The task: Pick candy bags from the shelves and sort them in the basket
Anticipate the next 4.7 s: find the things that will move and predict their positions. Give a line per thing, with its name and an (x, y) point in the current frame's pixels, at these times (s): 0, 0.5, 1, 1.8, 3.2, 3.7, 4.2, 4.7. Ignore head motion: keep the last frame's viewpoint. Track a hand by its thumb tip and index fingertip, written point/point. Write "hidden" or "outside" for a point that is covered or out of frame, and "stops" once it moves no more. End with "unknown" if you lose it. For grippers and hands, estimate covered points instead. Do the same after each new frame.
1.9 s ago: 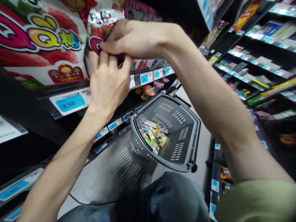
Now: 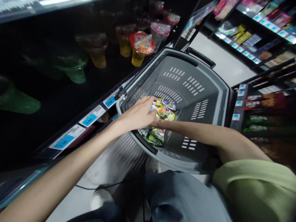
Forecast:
blue blueberry QQ candy bag: hidden hidden hidden (142, 88) (155, 89) (155, 89) (158, 88) (157, 86)
left hand: (154, 109)/(157, 101) (152, 111)/(154, 105) (155, 114)/(154, 93) (145, 104)/(141, 82) (155, 113)/(151, 82) (156, 113)/(150, 80) (156, 112)/(152, 83) (155, 112)/(151, 84)

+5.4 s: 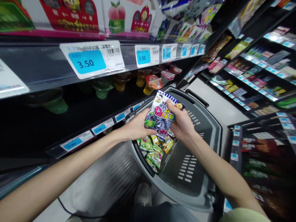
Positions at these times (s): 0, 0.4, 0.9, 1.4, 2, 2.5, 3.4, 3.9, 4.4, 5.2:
left hand: (159, 133)/(159, 111) (159, 132)/(159, 110) (159, 133)/(159, 109) (158, 132)/(159, 110) (159, 132)/(159, 111) (159, 133)/(160, 110) (158, 132)/(159, 113) (158, 131)/(159, 112) (155, 128)/(155, 110) (159, 133)/(171, 124)
right hand: (167, 101)/(164, 102) (169, 99)/(164, 101) (169, 99)/(164, 99) (168, 99)/(163, 100) (170, 99)/(164, 99) (170, 99)/(164, 99) (167, 99)/(165, 102) (168, 98)/(165, 102) (168, 98)/(163, 102) (178, 100)/(155, 101)

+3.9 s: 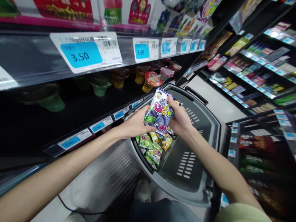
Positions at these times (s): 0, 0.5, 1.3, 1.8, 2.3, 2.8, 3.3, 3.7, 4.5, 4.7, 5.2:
left hand: (157, 129)/(158, 109) (154, 125)/(154, 107) (158, 131)/(170, 122) (159, 134)/(170, 127) (153, 135)/(171, 129) (155, 135)/(169, 131) (155, 135)/(171, 130) (155, 135)/(171, 130) (156, 136)/(170, 129) (157, 136)/(170, 129) (156, 136)/(166, 134)
right hand: (167, 95)/(164, 99) (168, 95)/(162, 99) (178, 97)/(154, 98) (174, 95)/(159, 96) (168, 99)/(156, 100) (168, 99)/(156, 100) (166, 99)/(154, 101) (166, 100)/(155, 102) (166, 99)/(151, 103) (166, 99)/(151, 102) (166, 99)/(150, 104)

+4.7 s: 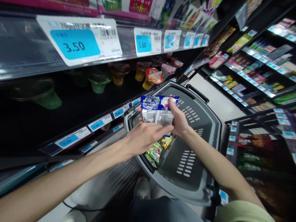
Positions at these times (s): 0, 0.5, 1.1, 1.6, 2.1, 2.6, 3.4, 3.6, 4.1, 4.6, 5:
blue blueberry QQ candy bag: (158, 112) (158, 113) (158, 113) (161, 109) (160, 110) (158, 112) (162, 111) (161, 112) (160, 112) (169, 108) (175, 106)
left hand: (157, 135)/(171, 128) (156, 134)/(167, 133) (157, 135)/(161, 137) (157, 130)/(162, 130) (157, 138)/(164, 136) (153, 135)/(161, 135) (158, 121)/(162, 104) (158, 122)/(161, 100) (159, 122)/(161, 101) (157, 117)/(155, 113) (164, 114)/(163, 113)
right hand: (168, 97)/(152, 100) (167, 97)/(150, 102) (167, 97)/(150, 101) (174, 92)/(154, 95) (174, 95)/(151, 98) (170, 94)/(148, 100) (174, 93)/(153, 97) (170, 95)/(152, 100) (170, 94)/(150, 101) (172, 102)/(159, 96) (178, 99)/(163, 92)

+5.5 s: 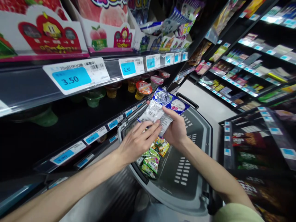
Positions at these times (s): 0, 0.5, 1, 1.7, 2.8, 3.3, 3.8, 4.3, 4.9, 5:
blue blueberry QQ candy bag: (161, 111) (157, 112) (153, 120) (153, 121) (145, 118) (140, 114) (148, 121) (186, 38) outside outside
left hand: (152, 136)/(163, 128) (153, 144)/(155, 142) (156, 151)/(151, 152) (155, 154)/(150, 153) (141, 125)/(136, 113) (136, 123)/(132, 112) (139, 139)/(150, 118) (138, 143)/(146, 128) stops
right hand: (163, 106)/(150, 101) (167, 98)/(155, 98) (157, 104)/(149, 106) (157, 106)/(146, 107) (154, 110)/(151, 107) (146, 114)/(146, 105) (139, 135)/(144, 113) (163, 54)/(183, 37) (134, 3)/outside (130, 21)/(140, 9)

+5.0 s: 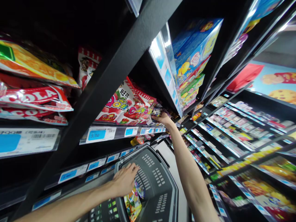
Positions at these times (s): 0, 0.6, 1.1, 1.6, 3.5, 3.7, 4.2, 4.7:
yellow pineapple QQ candy bag: hidden hidden hidden hidden (135, 186) (135, 184) (140, 179) (142, 166)
left hand: (132, 181)/(139, 171) (131, 182)/(138, 172) (132, 181)/(139, 172) (133, 183)/(134, 182) (137, 185)/(135, 183) (137, 184)/(137, 178) (135, 189)/(138, 167) (140, 179)/(143, 152)
right hand: (151, 116)/(155, 113) (151, 114)/(152, 110) (152, 117)/(152, 109) (162, 135)/(161, 127) (137, 176)/(134, 176) (137, 173)/(133, 174) (144, 171)/(141, 168) (150, 162)/(144, 158)

